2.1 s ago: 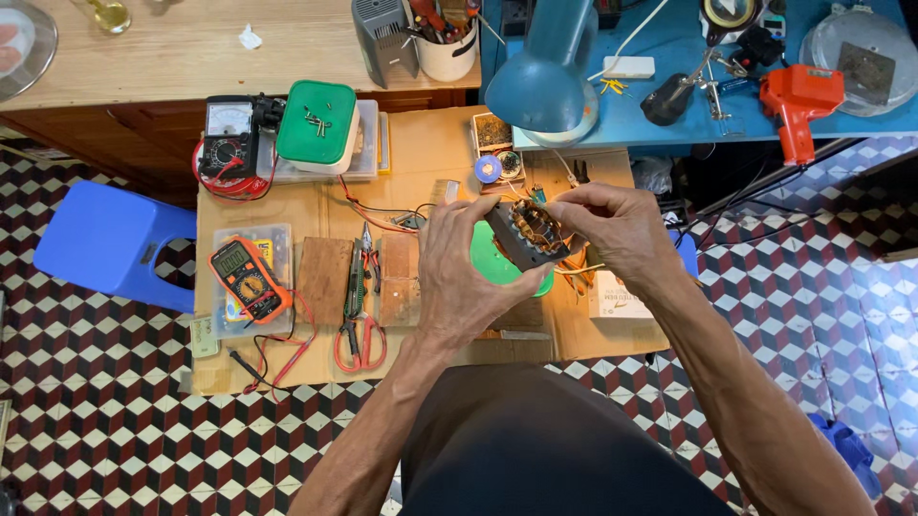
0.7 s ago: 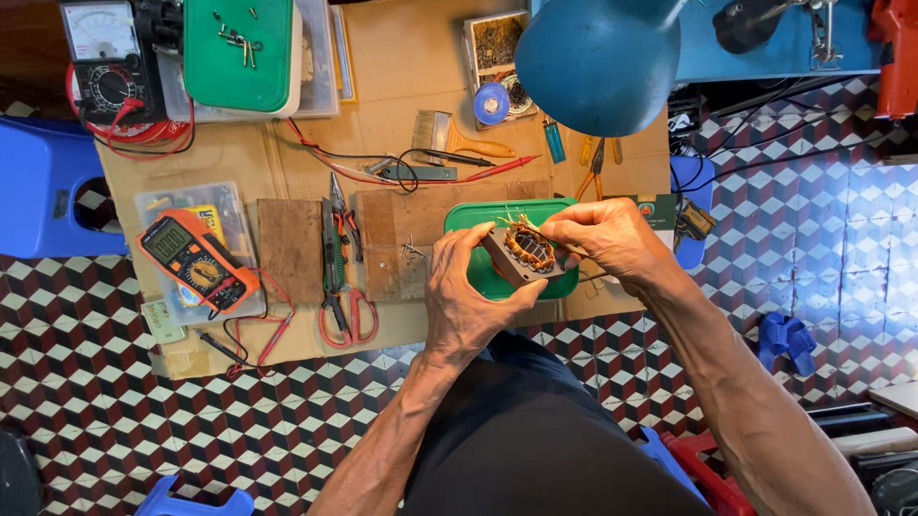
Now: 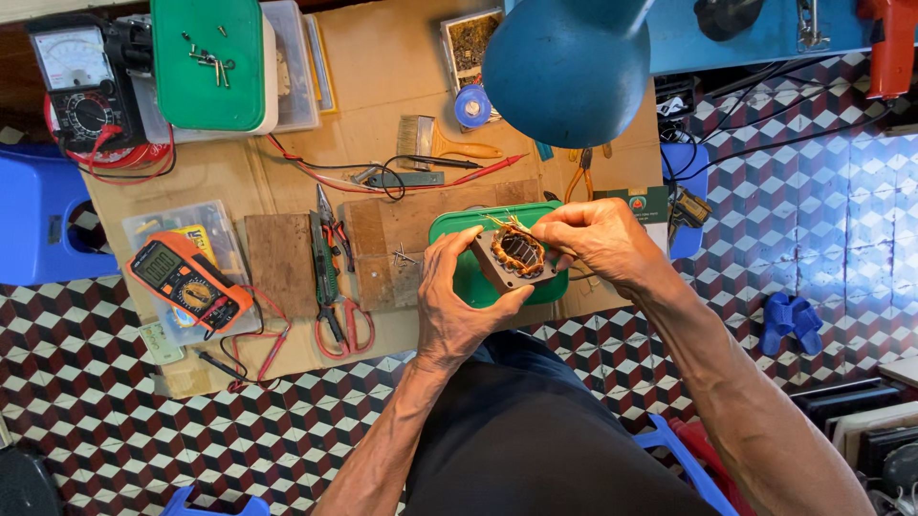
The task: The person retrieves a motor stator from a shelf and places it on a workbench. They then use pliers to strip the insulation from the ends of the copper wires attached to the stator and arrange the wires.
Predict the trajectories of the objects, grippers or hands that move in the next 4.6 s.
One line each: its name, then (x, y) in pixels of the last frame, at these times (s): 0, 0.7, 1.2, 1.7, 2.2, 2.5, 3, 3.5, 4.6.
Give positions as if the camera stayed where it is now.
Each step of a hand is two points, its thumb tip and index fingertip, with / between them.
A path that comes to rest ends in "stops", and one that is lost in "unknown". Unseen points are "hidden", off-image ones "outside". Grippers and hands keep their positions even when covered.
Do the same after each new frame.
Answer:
motor stator with copper windings: (514, 257) (511, 251) (506, 249) (504, 248) (509, 251) (516, 252) (516, 265) (510, 274) (518, 283)
thin pale binding string: (577, 275) (594, 279) (598, 279) (594, 275) (592, 277) hidden hidden hidden hidden
left hand: (526, 292)/(476, 233) (512, 278)/(472, 228) (501, 275)/(475, 229) (494, 272)/(472, 227) (506, 278)/(477, 228) (522, 287)/(480, 223) (516, 307)/(478, 234) (503, 312)/(477, 243) (507, 276)/(496, 265)
right hand: (541, 228)/(535, 241) (533, 219)/(533, 235) (529, 217)/(531, 232) (530, 215)/(531, 228) (534, 219)/(536, 232) (541, 225)/(538, 232) (535, 242)/(537, 242) (536, 257)/(536, 253) (542, 264)/(544, 261)

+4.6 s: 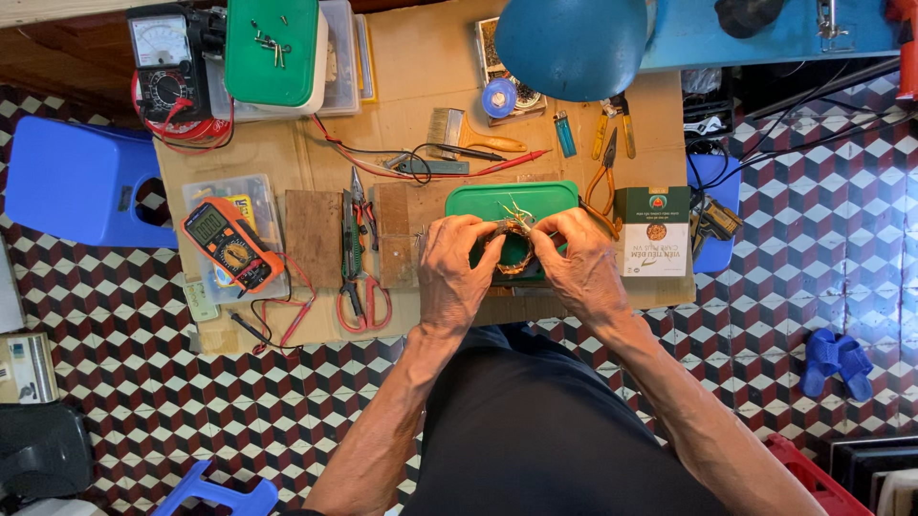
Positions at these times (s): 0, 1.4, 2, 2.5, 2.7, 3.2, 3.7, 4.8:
motor stator with copper windings: (511, 249) (510, 260) (513, 261) (501, 265) (499, 264) (511, 249) (520, 240) (517, 245)
left hand: (500, 240)/(491, 227) (414, 241)/(414, 234) (508, 256)/(521, 217) (507, 245)/(508, 240) (506, 244)/(504, 238) (510, 240)/(511, 228) (514, 237)/(524, 220) (515, 238)/(522, 223)
right hand: (535, 234)/(539, 233) (535, 244)/(539, 245) (529, 246)/(535, 240) (523, 249)/(527, 243) (522, 252)/(530, 245) (535, 262)/(542, 261) (521, 266)/(533, 262) (528, 264)/(542, 252)

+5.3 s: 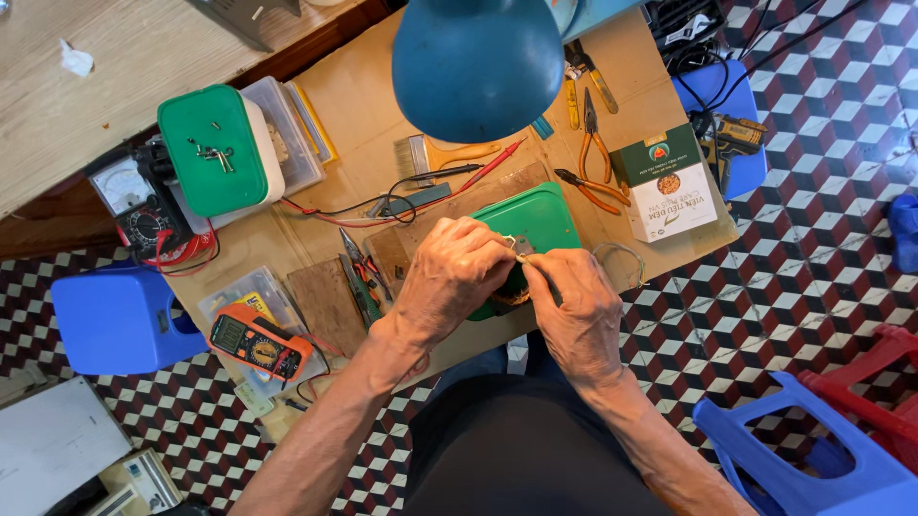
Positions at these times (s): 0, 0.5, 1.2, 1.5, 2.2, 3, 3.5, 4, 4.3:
motor stator with copper windings: (514, 275) (501, 284) (504, 292) (504, 287) stops
thin pale binding string: (545, 275) (529, 269) (525, 273) (520, 268) stops
left hand: (512, 266)/(506, 259) (430, 273)/(426, 252) (498, 295)/(486, 251) (500, 287)/(491, 257) (498, 282)/(492, 258) (499, 280)/(496, 254) (500, 276)/(497, 252) (475, 257)/(464, 221) (453, 276)/(455, 256)

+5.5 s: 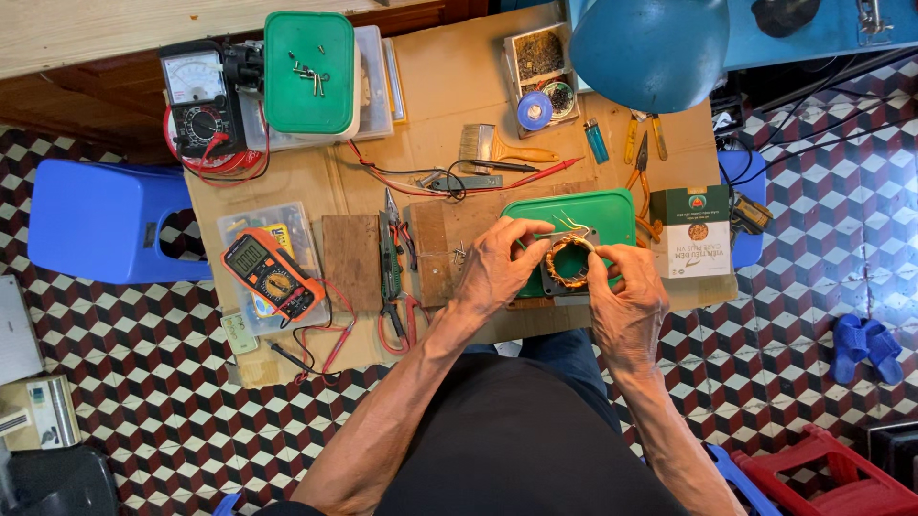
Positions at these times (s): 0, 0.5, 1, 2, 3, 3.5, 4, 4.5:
left hand: (546, 244)/(547, 229) (549, 249)/(547, 226) (549, 245)/(550, 234) (528, 240)/(531, 224) (551, 246)/(545, 230) (562, 260)/(549, 246) (568, 264)/(541, 253) (540, 257)/(528, 246)
right hand: (593, 257)/(596, 251) (594, 259)/(598, 251) (595, 257)/(599, 251) (597, 256)/(601, 250) (598, 250)/(604, 248) (591, 244)/(598, 242) (593, 238)/(597, 235) (600, 244)/(606, 240)

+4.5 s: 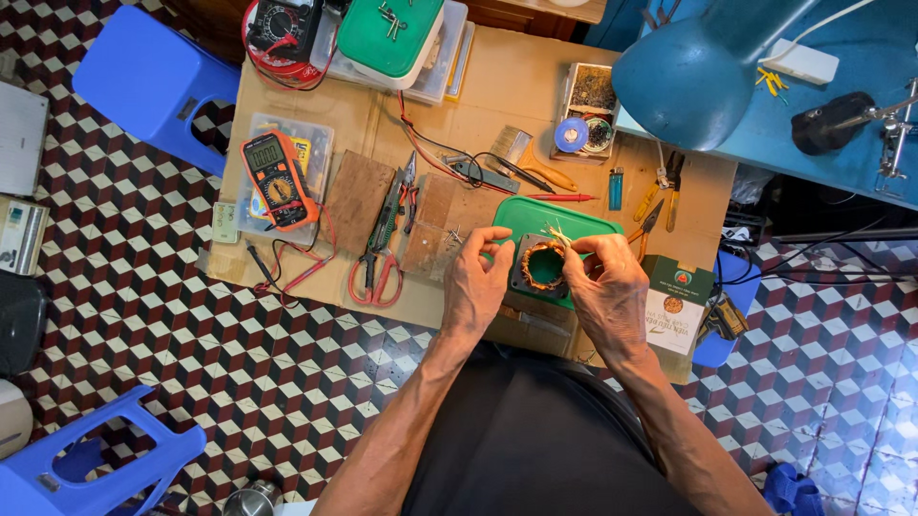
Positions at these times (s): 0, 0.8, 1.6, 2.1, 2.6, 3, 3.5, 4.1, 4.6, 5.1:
left hand: (511, 245)/(506, 233) (532, 269)/(525, 251) (549, 255)/(533, 244) (544, 243)/(538, 248) (532, 263)/(529, 258) (491, 240)/(487, 224) (510, 231)/(520, 220) (504, 236)/(506, 235) (507, 235)/(510, 236) (515, 228)/(516, 231)
right hand: (567, 252)/(574, 252) (563, 247)/(572, 246) (555, 240)/(563, 236) (559, 242)/(564, 237) (560, 238)/(569, 235) (553, 244)/(564, 241) (554, 249)/(564, 248) (558, 255)/(565, 262) (560, 259)/(567, 266) (560, 271)/(569, 273)

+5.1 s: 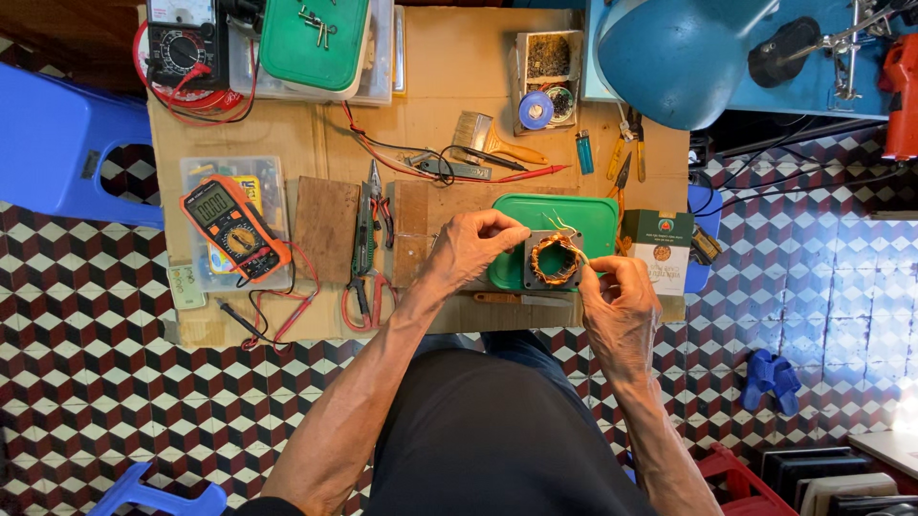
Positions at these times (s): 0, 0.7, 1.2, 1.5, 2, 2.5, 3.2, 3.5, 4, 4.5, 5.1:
thin pale binding string: (578, 254) (581, 238) (569, 239) (562, 245) (560, 252) (554, 268) (550, 267) (548, 267) (546, 267) (570, 246) (568, 238)
left hand: (522, 234)/(520, 235) (531, 244)/(528, 239) (539, 264)/(538, 253) (548, 272)/(549, 256) (559, 293)/(561, 254) (542, 328)/(554, 282) (557, 251)/(575, 251) (564, 255)/(562, 253) (550, 227)/(546, 225) (533, 226)/(530, 223) (537, 226)/(534, 223)
right hand: (582, 270)/(590, 270) (588, 252)/(596, 256) (578, 246)/(584, 245) (572, 253)/(577, 250) (570, 264)/(578, 258) (560, 280)/(569, 274) (560, 285)/(571, 278) (561, 284)/(571, 277) (561, 283)/(571, 277) (578, 262)/(585, 260) (581, 253)/(589, 248)

